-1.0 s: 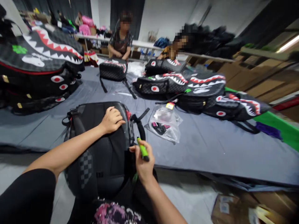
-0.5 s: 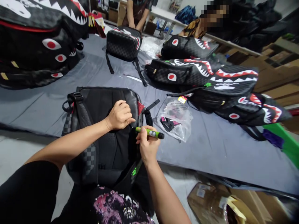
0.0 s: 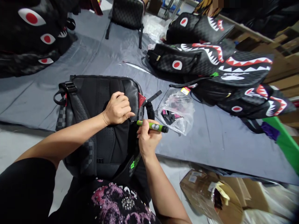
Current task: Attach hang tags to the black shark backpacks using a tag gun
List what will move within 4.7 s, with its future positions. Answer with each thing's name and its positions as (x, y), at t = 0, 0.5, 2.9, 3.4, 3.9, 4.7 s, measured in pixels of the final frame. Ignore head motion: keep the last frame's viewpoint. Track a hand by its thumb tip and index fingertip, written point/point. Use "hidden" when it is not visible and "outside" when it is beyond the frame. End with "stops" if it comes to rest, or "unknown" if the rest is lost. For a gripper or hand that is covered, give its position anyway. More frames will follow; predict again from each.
black checkered shark backpack: (103, 126) (103, 124) (101, 124) (98, 162) (94, 159) (122, 153)
green pen-shaped tool with black cap: (152, 126) (152, 123) hidden hidden hidden (155, 143)
left hand: (134, 114)/(126, 113) (135, 114)/(127, 113) (138, 109)/(125, 108) (124, 145)/(118, 137) (101, 131)/(103, 97) (128, 125)/(139, 97)

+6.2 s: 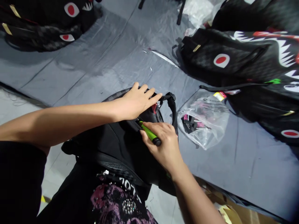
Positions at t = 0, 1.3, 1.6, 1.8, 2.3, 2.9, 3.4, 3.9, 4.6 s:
black checkered shark backpack: (124, 142) (121, 140) (120, 140) (121, 141) (115, 150) (112, 165) (125, 163) (120, 153) (117, 151)
green pen-shaped tool with black cap: (149, 133) (146, 134) (144, 131) (145, 132) (144, 137) (126, 150) (129, 143) (119, 128) (117, 126)
left hand: (143, 113)/(162, 94) (142, 109)/(158, 95) (142, 109)/(157, 95) (141, 109)/(157, 95) (130, 114)/(156, 92) (110, 111)/(132, 91) (106, 111)/(133, 89) (105, 108)/(133, 87) (107, 107)/(132, 87)
right hand: (141, 131)/(140, 125) (138, 129)/(138, 124) (138, 127)/(138, 123) (139, 127)/(139, 123) (140, 133)/(139, 128) (119, 151)/(120, 144) (124, 140)/(123, 132) (112, 125)/(111, 119) (111, 124)/(110, 117)

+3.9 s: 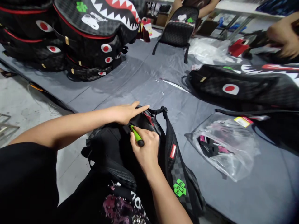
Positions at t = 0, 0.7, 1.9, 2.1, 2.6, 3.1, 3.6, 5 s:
black checkered shark backpack: (135, 159) (133, 156) (130, 154) (130, 154) (130, 154) (128, 152) (136, 146) (144, 167)
green pen-shaped tool with black cap: (136, 135) (135, 133) (136, 133) (136, 132) (136, 133) (133, 131) (226, 155) (172, 177)
left hand: (127, 119)/(149, 105) (128, 118)/(148, 106) (127, 117)/(147, 105) (127, 116)/(147, 105) (127, 116)/(147, 105) (129, 115)/(146, 104) (128, 115)/(145, 105) (148, 146)/(147, 142)
right hand: (131, 132)/(131, 127) (130, 130)/(130, 126) (131, 131)/(131, 125) (130, 131)/(130, 125) (130, 130)/(130, 124) (129, 129)/(130, 125) (224, 154)/(218, 148) (160, 163)/(159, 151)

